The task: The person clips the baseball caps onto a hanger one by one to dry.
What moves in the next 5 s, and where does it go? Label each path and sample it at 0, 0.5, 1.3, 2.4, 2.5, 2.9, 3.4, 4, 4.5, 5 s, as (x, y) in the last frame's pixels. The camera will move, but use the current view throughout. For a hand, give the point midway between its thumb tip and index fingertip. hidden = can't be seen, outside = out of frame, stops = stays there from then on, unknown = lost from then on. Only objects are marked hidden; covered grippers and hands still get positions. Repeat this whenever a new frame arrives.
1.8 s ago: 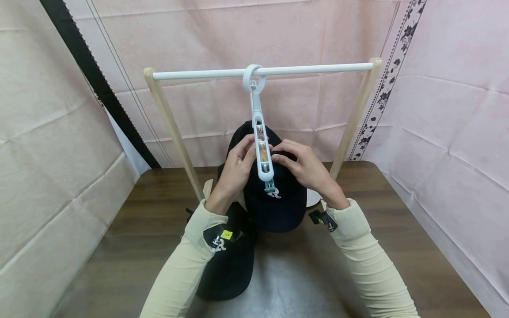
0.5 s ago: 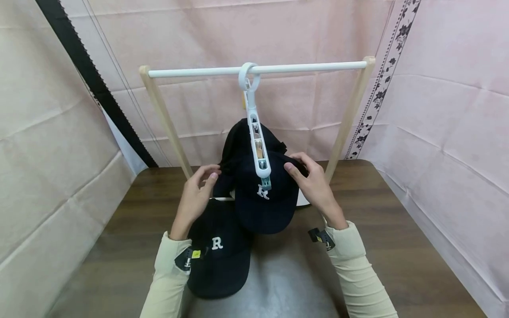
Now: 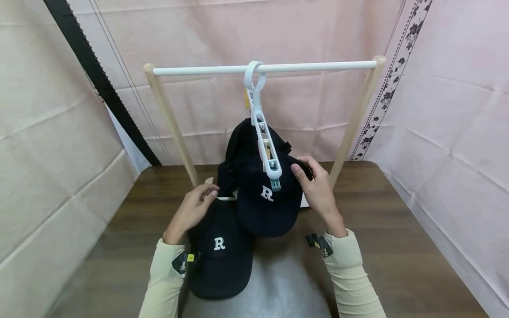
navy cap with white R: (269, 196) (272, 195) (273, 195) (270, 192) (269, 193) (246, 163) stops
black cap with white R: (221, 247) (221, 247) (223, 249) (226, 252) (226, 252) (228, 253) (235, 253) (240, 256) (253, 227) (260, 220)
left hand: (215, 191) (217, 202) (218, 205) (216, 208) (216, 208) (219, 207) (227, 206) (240, 211) (248, 197) (256, 182)
right hand: (290, 164) (294, 164) (295, 163) (284, 157) (283, 156) (270, 161) (268, 160) (268, 160) (263, 161) (263, 160)

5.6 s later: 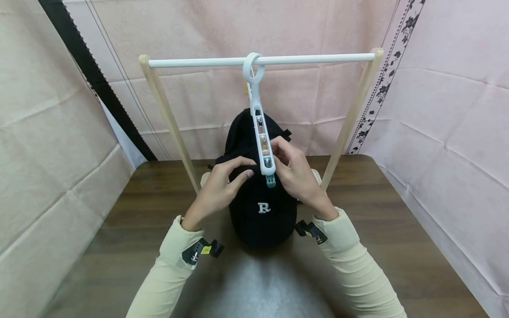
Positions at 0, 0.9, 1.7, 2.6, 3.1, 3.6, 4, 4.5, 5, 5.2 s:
navy cap with white R: (244, 154) (244, 154) (244, 154) hidden hidden (270, 162) (266, 163) (261, 163) (260, 167) (259, 167)
black cap with white R: (263, 209) (259, 213) (264, 216) (268, 217) (270, 215) (259, 224) (259, 223) (257, 222) (254, 217) (253, 213)
black Colorado cap: (243, 131) (243, 131) (243, 131) (243, 131) (243, 131) (243, 131) (268, 133) (266, 132) (268, 135) (268, 137)
left hand: (254, 169) (254, 174) (255, 170) (254, 166) (254, 166) (236, 165) (225, 164) (216, 166) (212, 161) (214, 159)
right hand: (262, 153) (261, 153) (263, 153) (261, 154) (265, 154) (283, 150) (286, 141) (278, 140) (281, 153) (279, 155)

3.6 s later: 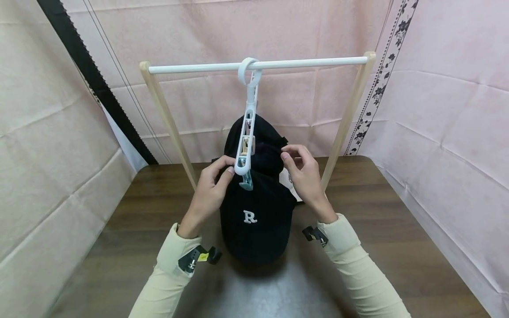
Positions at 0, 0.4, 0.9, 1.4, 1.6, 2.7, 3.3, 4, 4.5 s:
pale blue clip hanger: (251, 111) (246, 112) (245, 111) (249, 111) (249, 111) (251, 110) (251, 111) (249, 111) (240, 112)
navy cap with white R: (267, 163) (263, 163) (259, 165) (258, 168) (257, 168) (250, 175) (236, 170) (233, 154) (227, 149)
black cap with white R: (255, 218) (255, 218) (254, 218) (252, 214) (251, 210) (229, 188) (217, 166) (217, 149) (217, 149)
black Colorado cap: (263, 134) (265, 134) (263, 134) (265, 137) (265, 138) (269, 150) (273, 161) (272, 169) (257, 184)
left hand: (235, 166) (224, 165) (216, 168) (212, 163) (213, 161) (222, 173) (216, 157) (247, 169) (223, 175)
right hand: (281, 151) (284, 143) (276, 142) (279, 154) (278, 157) (269, 173) (258, 188) (248, 199) (277, 171)

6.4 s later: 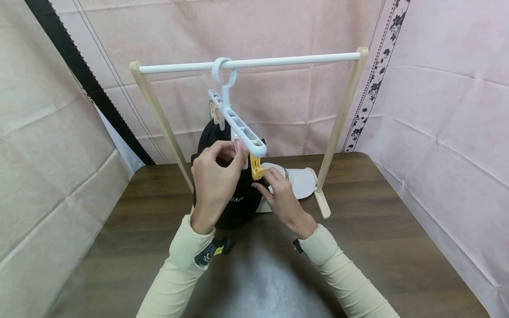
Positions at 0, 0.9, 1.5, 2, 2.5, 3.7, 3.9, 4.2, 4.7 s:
black Colorado cap: (241, 196) (236, 186) stops
white Colorado cap: (291, 181) (291, 181) (278, 183) (282, 186) hidden (283, 199) (286, 204) (282, 213) (266, 224)
left hand: (238, 147) (228, 153) (221, 155) (224, 156) (226, 151) stops
right hand: (252, 181) (273, 163) (260, 165) (256, 176) unknown

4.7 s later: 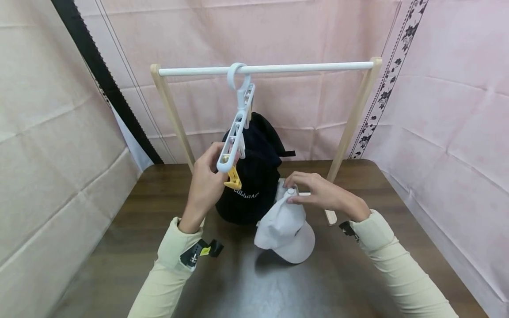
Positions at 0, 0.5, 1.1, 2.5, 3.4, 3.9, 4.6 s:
white Colorado cap: (284, 227) (280, 233) (285, 227) (270, 220) (264, 208) stops
left hand: (236, 152) (237, 151) (238, 151) (245, 154) stops
right hand: (284, 196) (280, 206) (276, 198) (261, 182) (254, 176) (258, 173) (257, 172)

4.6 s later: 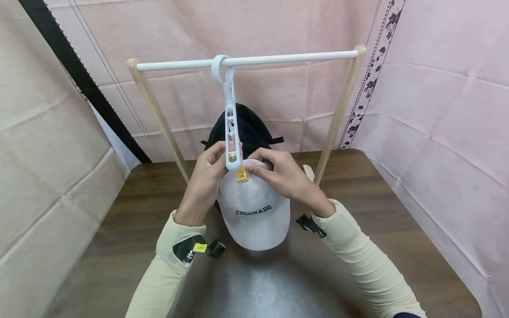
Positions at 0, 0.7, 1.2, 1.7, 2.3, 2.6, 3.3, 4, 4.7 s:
white Colorado cap: (254, 205) (248, 205) (248, 208) (242, 210) (235, 210) (231, 209) (227, 205) (228, 204) (236, 198)
left hand: (235, 147) (236, 152) (226, 151) (217, 150) (210, 148) (210, 152) (207, 152) (205, 149) (205, 166)
right hand: (245, 167) (253, 162) (278, 149) (285, 146) (281, 165) (281, 174) (291, 179) (308, 200) (311, 203)

